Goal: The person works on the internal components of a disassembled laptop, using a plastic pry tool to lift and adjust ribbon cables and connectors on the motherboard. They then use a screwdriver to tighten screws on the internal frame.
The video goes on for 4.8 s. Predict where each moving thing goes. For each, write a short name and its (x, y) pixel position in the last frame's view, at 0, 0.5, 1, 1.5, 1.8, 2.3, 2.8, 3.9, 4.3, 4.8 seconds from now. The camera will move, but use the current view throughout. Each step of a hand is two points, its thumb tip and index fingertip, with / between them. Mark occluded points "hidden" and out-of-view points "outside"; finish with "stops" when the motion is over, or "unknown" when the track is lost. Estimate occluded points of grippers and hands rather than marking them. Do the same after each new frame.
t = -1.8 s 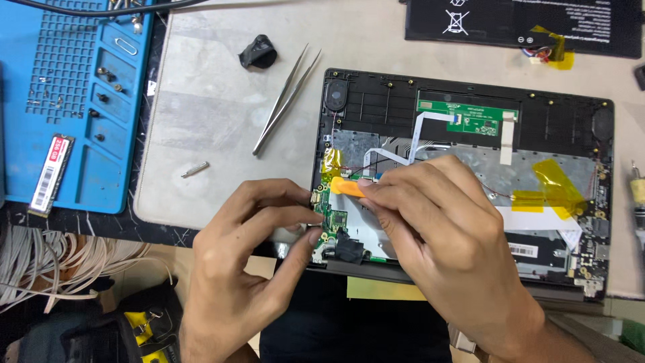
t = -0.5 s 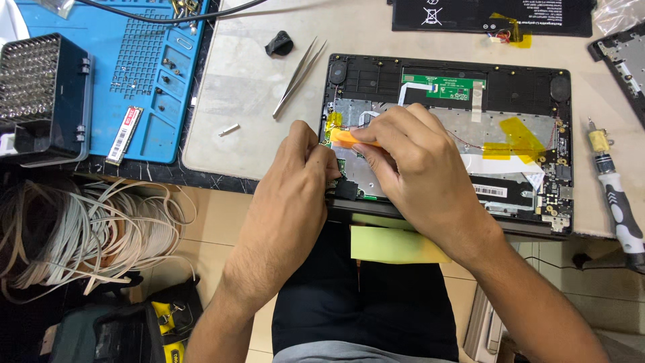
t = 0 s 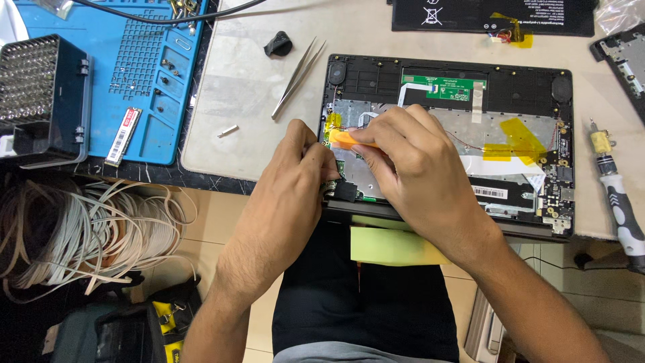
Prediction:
orange plastic pry tool: (345, 139) (382, 156) (371, 144) (382, 140) (429, 124) (458, 124) (450, 137) (520, 143) stops
left hand: (310, 173)/(327, 174) (302, 151)/(310, 154) (304, 138)/(312, 139) (306, 132)/(312, 131) (321, 132)/(324, 125) (395, 137)/(390, 130) (437, 156)/(443, 151) (306, 128)/(324, 119) (295, 132)/(314, 120) (292, 136)/(311, 124)
right hand: (355, 142)/(355, 138) (362, 154)/(365, 139) (369, 138)/(365, 125) (396, 113)/(378, 108) (435, 101)/(421, 92) (485, 110)/(468, 101) (491, 135)/(481, 121) (404, 164)/(406, 142) (343, 177)/(346, 166) (349, 183)/(341, 172)

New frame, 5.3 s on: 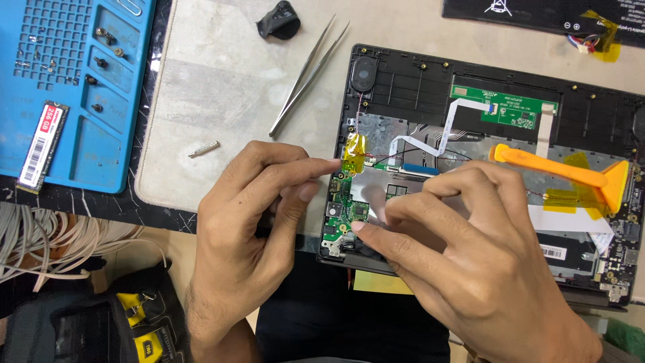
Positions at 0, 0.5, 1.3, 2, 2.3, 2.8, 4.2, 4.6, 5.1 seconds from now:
left hand: (307, 179)/(335, 164) (307, 180)/(334, 164) (314, 187)/(339, 177) (343, 226)/(349, 207) (371, 285)/(356, 223) (362, 274)/(347, 227) (371, 265)/(354, 231) (372, 272)/(360, 225) (486, 312)/(481, 254)
right hand: (373, 231)/(361, 225) (374, 235)/(363, 228) (384, 248)/(377, 233) (390, 249)/(374, 230) (388, 254)/(374, 230) (385, 252)/(373, 228) (387, 258)/(365, 236) (388, 272)/(367, 236) (561, 257)/(543, 243)

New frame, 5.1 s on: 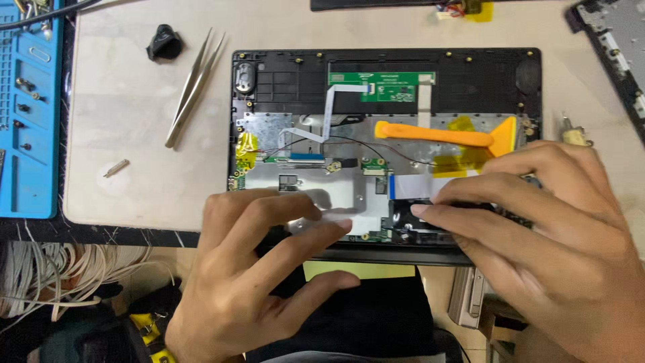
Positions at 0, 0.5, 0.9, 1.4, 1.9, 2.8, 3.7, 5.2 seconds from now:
left hand: (357, 276)/(342, 222) (411, 259)/(408, 208) (417, 259)/(409, 212) (415, 258)/(405, 203) (416, 264)/(417, 228) (419, 267)/(419, 249) (414, 271)/(415, 251) (418, 278)/(420, 254)
right hand: (441, 215)/(419, 204) (425, 243)/(429, 225) (426, 243)/(423, 216) (435, 239)/(422, 233) (460, 247)/(437, 228) (420, 218)/(412, 198) (429, 232)/(422, 192) (433, 252)/(425, 227)

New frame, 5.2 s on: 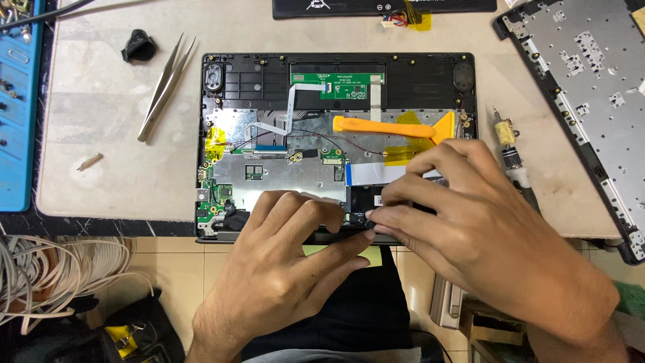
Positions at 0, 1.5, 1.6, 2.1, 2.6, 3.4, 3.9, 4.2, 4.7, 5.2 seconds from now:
left hand: (367, 257)/(367, 234) (357, 251)/(355, 230) (357, 249)/(355, 229) (357, 248)/(353, 228) (347, 234)/(338, 216) (310, 231)/(285, 158) (278, 235)/(178, 154) (273, 240)/(176, 168) (272, 241)/(170, 174) (271, 242)/(168, 173)
right hand: (382, 235)/(374, 212) (379, 222)/(378, 218) (382, 221)/(379, 218) (373, 224)/(375, 212) (373, 230)/(378, 212) (375, 227)/(375, 217) (318, 233)/(315, 143) (301, 231)/(289, 142) (290, 230)/(275, 139) (287, 234)/(274, 139)

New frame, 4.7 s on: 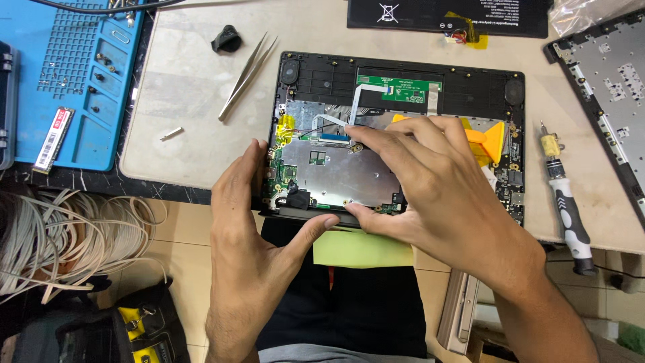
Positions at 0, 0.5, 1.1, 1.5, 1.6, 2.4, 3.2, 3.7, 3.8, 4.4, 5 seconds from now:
piece of black tape: (297, 199) (297, 199) (297, 199) (297, 199) (297, 199) (297, 199) (297, 199) (297, 199) (297, 199) (296, 198) (284, 224)
left hand: (331, 218)/(255, 146) (332, 219)/(253, 145) (334, 217)/(236, 151) (331, 217)/(235, 144) (331, 217)/(235, 143) (326, 226)/(242, 136) (319, 225)/(252, 146) (313, 219)/(275, 184) (307, 218)/(271, 189) (271, 200)/(278, 197) (298, 230)/(278, 210)

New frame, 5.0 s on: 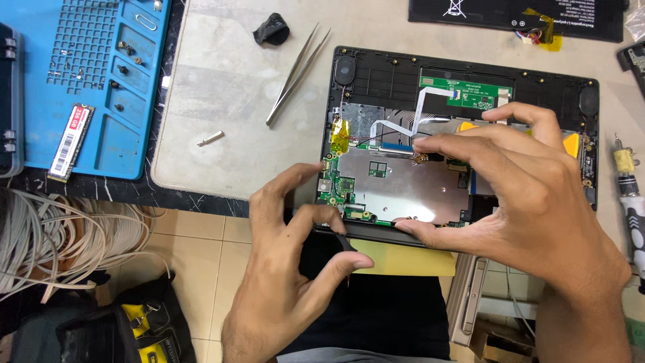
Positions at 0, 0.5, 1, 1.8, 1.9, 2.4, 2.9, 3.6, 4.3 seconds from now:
left hand: (367, 255)/(340, 229) (354, 237)/(341, 238) (352, 236)/(336, 234) (341, 233)/(336, 229) (343, 232)/(339, 229) (341, 237)/(340, 230) (344, 237)/(340, 230) (361, 239)/(343, 230) (359, 239)/(342, 229)
right hand: (398, 219)/(423, 145) (395, 220)/(424, 143) (393, 221)/(426, 144) (393, 224)/(425, 147) (393, 226)/(425, 144) (402, 235)/(426, 136) (402, 215)/(424, 141) (393, 227)/(420, 144) (390, 221)/(424, 137)

